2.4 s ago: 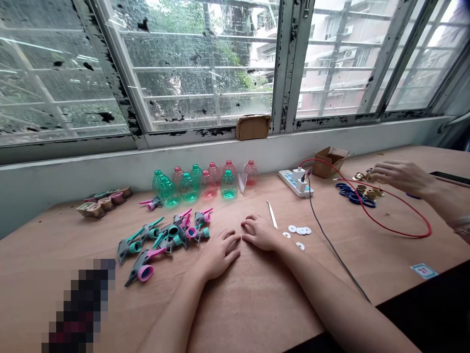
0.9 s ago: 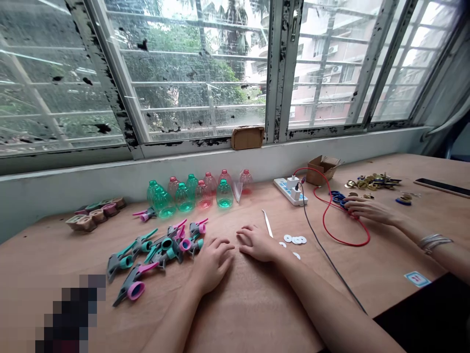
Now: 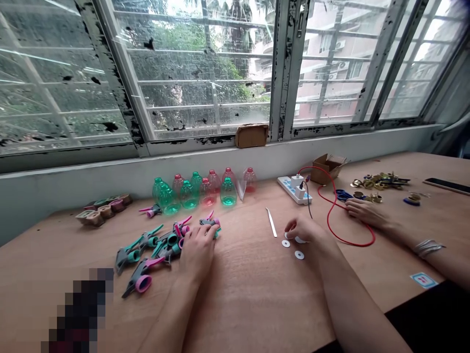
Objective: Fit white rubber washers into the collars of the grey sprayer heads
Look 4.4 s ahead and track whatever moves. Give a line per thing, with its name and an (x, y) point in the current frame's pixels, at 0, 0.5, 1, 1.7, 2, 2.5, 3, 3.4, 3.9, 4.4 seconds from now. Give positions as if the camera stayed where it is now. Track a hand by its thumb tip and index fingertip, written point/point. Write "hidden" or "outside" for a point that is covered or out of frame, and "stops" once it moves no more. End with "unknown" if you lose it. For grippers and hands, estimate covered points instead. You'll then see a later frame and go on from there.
grey sprayer head with green collar: (214, 228) (227, 235) (232, 245) (233, 246) (232, 245) (231, 243) (244, 220) stops
grey sprayer head with pink collar: (209, 221) (209, 221) (209, 221) (209, 221) (209, 221) (209, 221) (213, 225) (227, 239) (232, 245) (235, 245)
white rubber washer: (288, 234) (287, 236) (243, 238) (234, 243) (233, 244) (232, 243) hidden hidden hidden hidden
white rubber washer: hidden hidden (289, 231) (289, 231) (289, 231) (289, 231) (289, 231) (289, 231) (287, 236) (272, 232)
left hand: (213, 238)/(220, 227) (226, 239)/(231, 227) (236, 251)/(242, 241) (234, 251)/(241, 240) (235, 248)/(239, 239) (233, 248)/(238, 237) (223, 237)/(220, 220) (226, 245)/(234, 232) (235, 248)/(239, 241) (236, 249)/(241, 241)
right hand: (287, 238)/(285, 234) (289, 242)/(286, 236) (247, 239)/(248, 236) (236, 244)/(234, 241) (235, 242)/(232, 242) (235, 245)/(231, 241) (267, 223)/(265, 215) (289, 237)/(287, 233) (288, 241)/(289, 238) (269, 238)/(271, 234)

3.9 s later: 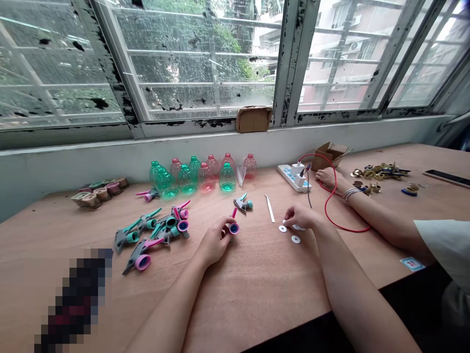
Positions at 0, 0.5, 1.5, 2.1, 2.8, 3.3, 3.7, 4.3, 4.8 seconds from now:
grey sprayer head with pink collar: (231, 227) (233, 228) (230, 227) (230, 226) (232, 226) (238, 213) stops
grey sprayer head with pink collar: (181, 226) (181, 226) (181, 226) (181, 226) (181, 226) (181, 226) (181, 223) (212, 222) (226, 230)
white rubber washer: (285, 222) (271, 217) (233, 228) (232, 226) hidden hidden hidden hidden hidden
white rubber washer: hidden hidden (295, 226) (295, 226) (295, 226) (295, 226) (295, 224) (255, 217) (228, 228)
left hand: (232, 232)/(237, 226) (234, 233)/(238, 226) (234, 232)/(240, 223) (234, 231)/(240, 223) (234, 230)/(241, 222) (232, 229)/(234, 213) (203, 223)/(201, 216) (212, 229)/(220, 218) (230, 234)/(233, 221)
right hand: (284, 226)/(286, 224) (267, 223)/(268, 220) (236, 228)/(233, 227) (235, 226)/(233, 226) (235, 224)/(233, 226) (241, 219)/(239, 209) (299, 231)/(296, 223) (255, 216)/(255, 219) (229, 228)/(230, 228)

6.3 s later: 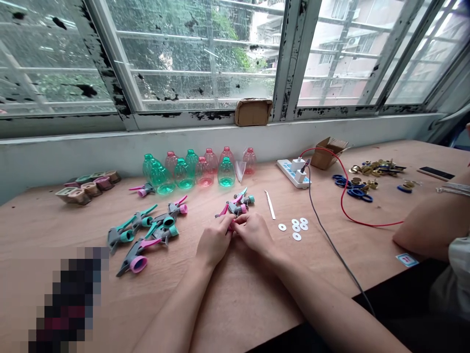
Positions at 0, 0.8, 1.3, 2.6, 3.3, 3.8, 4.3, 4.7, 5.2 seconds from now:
grey sprayer head with pink collar: (230, 223) (236, 204) (233, 206) (233, 206) (233, 206) hidden hidden hidden hidden
grey sprayer head with pink collar: (178, 209) (178, 209) (201, 203) (229, 226) (230, 225) (229, 222) (235, 206) stops
grey sprayer head with green collar: (163, 222) (163, 222) (163, 222) (163, 222) (163, 222) (163, 222) (171, 214) (218, 215) (228, 225)
white rubber washer: (295, 222) (295, 219) (296, 217) (233, 226) (233, 225) hidden hidden hidden hidden
white rubber washer: (282, 227) (282, 227) (282, 227) (282, 227) (282, 227) (282, 227) (282, 227) (284, 223) (232, 222)
left hand: (229, 229)/(238, 220) (205, 215)/(204, 196) (202, 209)/(206, 204) (233, 231)/(238, 222) (233, 231)/(239, 223) (229, 228)/(235, 214) (176, 218)/(179, 213) (221, 219)/(221, 210) (235, 232)/(238, 222)
right hand: (232, 224)/(229, 227) (236, 197)/(236, 193) (297, 221)/(292, 217) (232, 225)/(229, 227) (234, 225)/(232, 230) (232, 229)/(230, 226) (282, 213)/(283, 210) (284, 227)/(283, 226) (228, 225)/(229, 223)

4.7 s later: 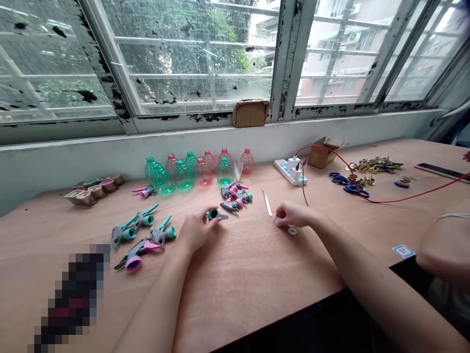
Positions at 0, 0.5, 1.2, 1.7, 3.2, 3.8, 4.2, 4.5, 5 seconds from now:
grey sprayer head with green collar: (213, 215) (223, 224) (224, 226) (223, 226) (227, 203) stops
grey sprayer head with green collar: (164, 233) (164, 233) (164, 233) (164, 233) (164, 230) (212, 226) (214, 225) (220, 227) (226, 227)
white rubber washer: (278, 222) (227, 221) (226, 225) hidden hidden hidden hidden hidden hidden
white rubber washer: hidden (299, 218) (299, 218) (299, 218) (299, 218) (296, 222) (292, 223) (289, 222) (228, 223)
left hand: (218, 218)/(218, 210) (231, 230)/(234, 221) (230, 231)/(233, 225) (229, 232)/(232, 224) (190, 218)/(182, 217) (213, 231)/(220, 223) (217, 228)/(223, 222) (222, 231)/(229, 218) (230, 232)/(231, 220)
right hand: (279, 225)/(279, 224) (224, 224)/(225, 222) (229, 225)/(226, 224) (231, 225)/(226, 224) (274, 202)/(273, 197) (296, 224)/(297, 224) (297, 229)/(291, 223) (289, 225)/(292, 222) (225, 225)/(227, 224)

